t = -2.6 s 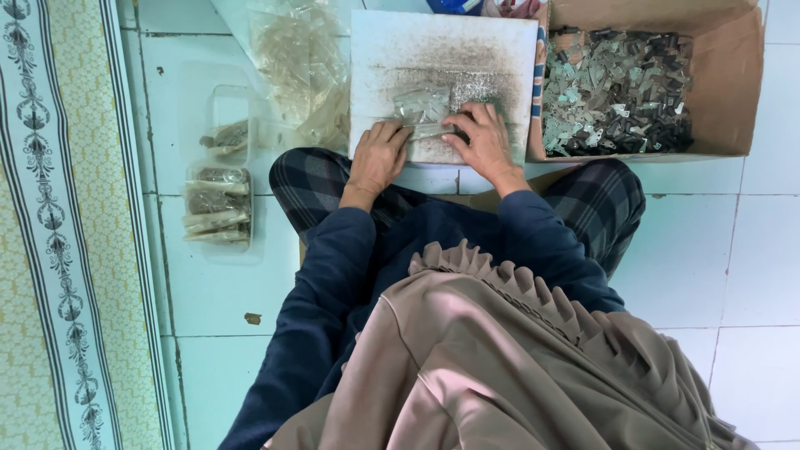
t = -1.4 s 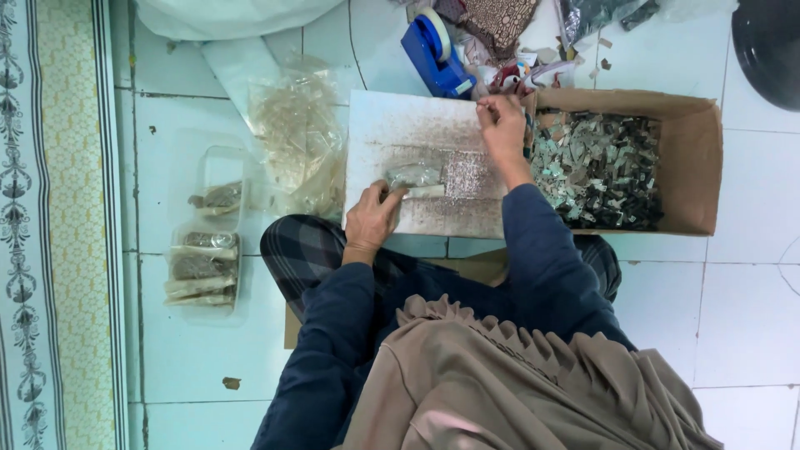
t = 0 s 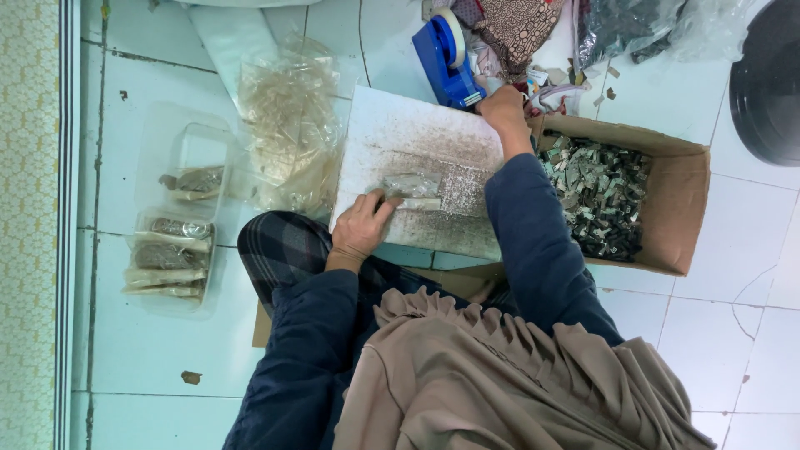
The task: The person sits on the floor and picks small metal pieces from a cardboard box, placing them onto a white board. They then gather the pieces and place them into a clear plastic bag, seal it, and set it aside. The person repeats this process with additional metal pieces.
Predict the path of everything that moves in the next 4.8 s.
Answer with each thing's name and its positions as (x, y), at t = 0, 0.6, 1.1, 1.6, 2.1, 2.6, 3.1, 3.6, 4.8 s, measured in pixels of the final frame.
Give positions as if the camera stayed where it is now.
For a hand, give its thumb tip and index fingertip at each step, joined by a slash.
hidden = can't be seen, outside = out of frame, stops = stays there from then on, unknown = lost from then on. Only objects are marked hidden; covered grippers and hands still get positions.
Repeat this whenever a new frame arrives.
small clear plastic packet of metal pieces: (412, 190) (413, 188) (409, 188) (412, 175) (309, 186) (187, 183) stops
brown patterned cloth: (516, 25) (516, 25) (516, 25) (516, 25) (516, 25) (516, 25) (516, 25) (516, 25) (446, 228)
left hand: (390, 203)/(395, 202) (386, 205)/(392, 202) (384, 208)/(390, 206) (381, 206)/(379, 204) (276, 206)/(260, 188) (151, 200)/(108, 183) (267, 156)/(264, 133) (481, 147)/(494, 132) (435, 249)/(455, 256)
right hand: (481, 107)/(491, 108) (448, 172)/(452, 169) (421, 193)/(430, 189) (419, 184)/(434, 173) (311, 210)/(320, 185) (201, 211)/(189, 169) (362, 157)/(359, 138) (527, 82)/(529, 70) (511, 291)/(511, 260)

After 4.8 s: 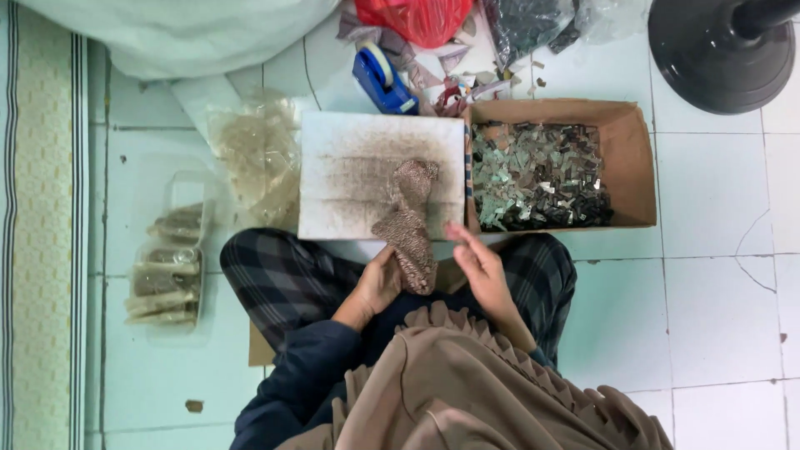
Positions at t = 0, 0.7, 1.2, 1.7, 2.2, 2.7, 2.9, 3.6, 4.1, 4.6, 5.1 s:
brown patterned cloth: (409, 222) (409, 212) (396, 210) (419, 231) (400, 229) (419, 207) (416, 220) (410, 214) (413, 237) stops
left hand: (396, 239)/(417, 243) (421, 255)/(430, 239) (403, 249)/(394, 226) (394, 233)/(407, 225) (396, 232)/(401, 228) (410, 224)/(408, 228) (401, 219)/(399, 228) (407, 217)/(403, 212) (416, 225)/(419, 226) (400, 219)/(411, 226) (420, 233)/(421, 236)
right hand: (454, 250)/(451, 223) (429, 244)/(410, 226) (433, 258)/(401, 234) (429, 236)/(428, 210) (408, 258)/(405, 236) (439, 218)/(397, 217) (438, 224)/(395, 223) (463, 221)/(413, 211) (478, 236)/(415, 231) (454, 255)/(408, 238) (463, 251)/(409, 239)

